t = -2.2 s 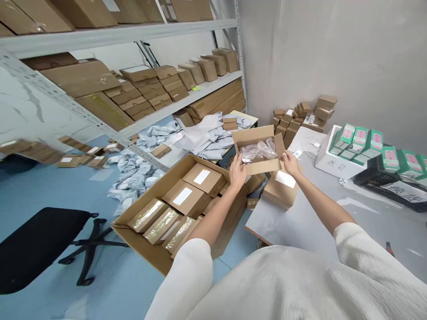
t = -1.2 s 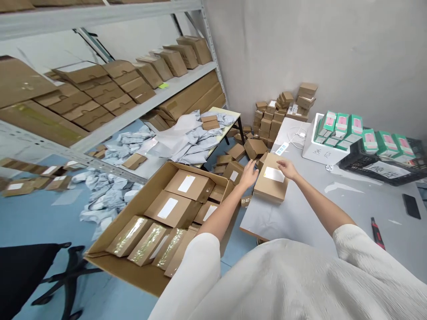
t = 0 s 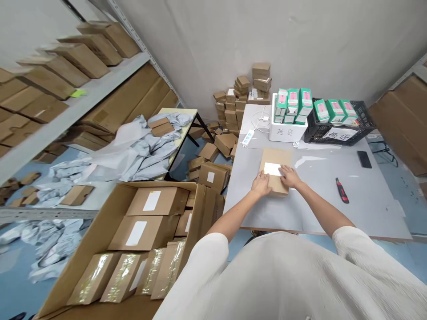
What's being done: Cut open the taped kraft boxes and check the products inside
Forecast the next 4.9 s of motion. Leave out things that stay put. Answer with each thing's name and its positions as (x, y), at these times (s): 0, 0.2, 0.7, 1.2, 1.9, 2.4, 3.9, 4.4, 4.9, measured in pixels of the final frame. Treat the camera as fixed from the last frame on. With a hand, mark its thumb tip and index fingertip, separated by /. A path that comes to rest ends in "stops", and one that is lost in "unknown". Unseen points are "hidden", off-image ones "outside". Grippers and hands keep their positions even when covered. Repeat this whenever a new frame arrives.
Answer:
taped kraft box with white label: (275, 171) (285, 172) (297, 173) (297, 171) (297, 175) (297, 176) (301, 178) stops
left hand: (273, 189)/(269, 174) (284, 191)/(279, 176) (305, 193)/(300, 181) (302, 186)/(294, 172) (283, 194)/(294, 175) (285, 174)/(285, 163) (296, 183)/(294, 176) stops
right hand: (282, 177)/(278, 169) (292, 179)/(287, 171) (305, 174)/(299, 167) (308, 173)/(304, 169) (307, 171)/(306, 160) (307, 173)/(313, 162) (321, 179)/(321, 174) stops

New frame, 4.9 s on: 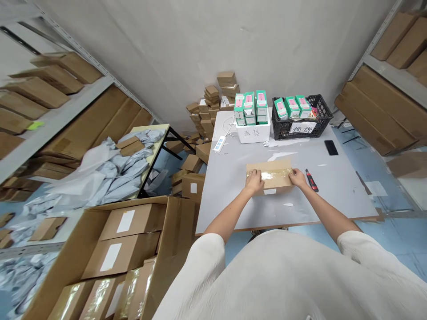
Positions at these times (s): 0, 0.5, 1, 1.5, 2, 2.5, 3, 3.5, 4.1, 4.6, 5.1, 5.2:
taped kraft box with white label: (270, 176) (265, 177) (268, 171) (269, 176) (270, 172) (270, 170) (271, 171) (262, 169) (251, 169) (263, 166) (276, 164) (275, 164)
left hand: (263, 181)/(262, 174) (253, 175)/(242, 162) (249, 172)/(242, 168) (252, 173)/(246, 168) unknown
right hand: (290, 173)/(290, 170) (282, 169)/(283, 169) (289, 165)/(289, 170) (286, 169)/(288, 167) (287, 160)/(291, 156) (292, 167)/(292, 168) (291, 173)/(289, 169) (281, 166)/(280, 161) (267, 165)/(269, 160) (277, 162)/(278, 155) (288, 164)/(290, 156) (286, 163)/(288, 155)

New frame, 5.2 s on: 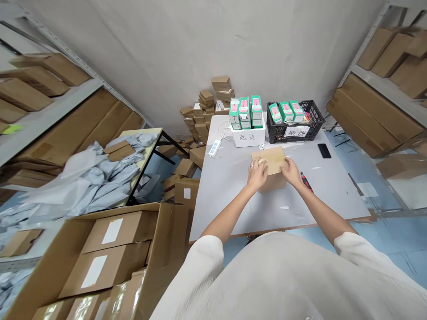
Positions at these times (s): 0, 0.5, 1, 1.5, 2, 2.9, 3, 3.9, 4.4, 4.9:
taped kraft box with white label: (270, 168) (254, 169) (250, 173) (252, 175) (266, 175) stops
red and black utility knife: (306, 182) (306, 182) (306, 182) (306, 182) (306, 182) (303, 177) (304, 179) (303, 180) (295, 159) (261, 172)
left hand: (265, 172)/(267, 162) (264, 167)/(259, 160) (240, 175)/(238, 165) (231, 182)/(231, 170) (245, 185)/(245, 173) (256, 182)/(255, 174) (256, 183)/(253, 175) (255, 184)/(251, 175) (250, 186)/(252, 180) (250, 187)/(254, 181)
right hand: (281, 167)/(283, 158) (271, 165)/(268, 159) (268, 176)/(270, 169) (271, 178)/(273, 170) (285, 179)/(284, 172) (297, 181)/(297, 177) (300, 184)/(300, 180) (304, 186)/(306, 182) (297, 162)/(294, 162) (264, 173)/(262, 172)

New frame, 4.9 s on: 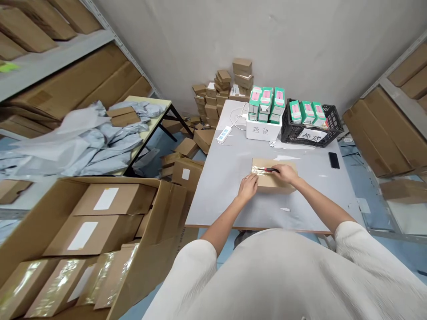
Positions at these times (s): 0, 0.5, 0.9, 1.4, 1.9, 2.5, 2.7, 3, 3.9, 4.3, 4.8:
red and black utility knife: (271, 170) (265, 170) (263, 170) (262, 169) (262, 169) (263, 169) (263, 169) (263, 170) (266, 170) (270, 170) (280, 172)
right hand: (273, 171)/(271, 171) (269, 171)/(268, 171) (270, 171)/(268, 171) (268, 170)/(268, 171) (267, 170)/(268, 170) (268, 170)/(267, 171) (270, 169)/(268, 171) (271, 170)/(270, 171) (272, 171)/(270, 172) (275, 172)/(273, 172) (286, 172)/(285, 174)

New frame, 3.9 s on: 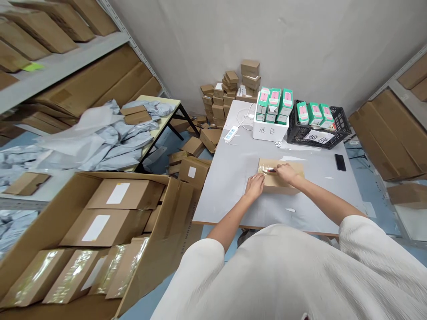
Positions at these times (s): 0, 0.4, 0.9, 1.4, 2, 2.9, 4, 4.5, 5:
red and black utility knife: (272, 170) (276, 170) (286, 172) (301, 174) (305, 176) (309, 184) (310, 184) (307, 184) (305, 183)
left hand: (262, 182)/(266, 178) (261, 183)/(266, 178) (260, 183)/(265, 179) (271, 184)/(276, 176) (281, 191)/(285, 177) (277, 192)/(282, 176) (283, 175)/(285, 168) (282, 178)/(286, 165) (285, 175)/(287, 165)
right hand: (279, 171)/(276, 172) (281, 172)/(279, 172) (292, 172)/(291, 174) (305, 175)/(302, 176) (311, 177)/(308, 178) (307, 186)/(306, 187) (311, 182)/(309, 189) (307, 187)/(304, 182) (306, 185)/(303, 180)

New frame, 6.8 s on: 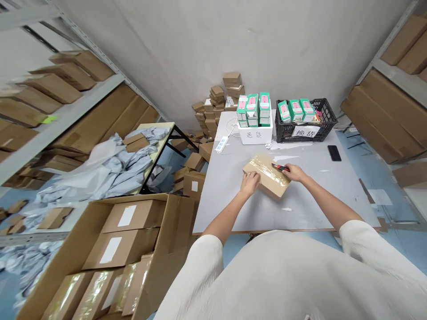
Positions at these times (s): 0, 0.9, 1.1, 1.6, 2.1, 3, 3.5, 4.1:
taped kraft box with white label: (267, 175) (273, 174) (272, 173) (271, 172) (262, 175) (257, 174) stops
red and black utility knife: (281, 168) (281, 168) (282, 169) (286, 165) (281, 167) (288, 171) (289, 172) (284, 168)
left hand: (259, 182)/(261, 177) (279, 180)/(271, 172) (283, 182)/(271, 170) (285, 188)/(273, 169) (258, 192)/(265, 172) (268, 186)/(273, 172) (268, 187)/(267, 172) (269, 188)/(266, 173)

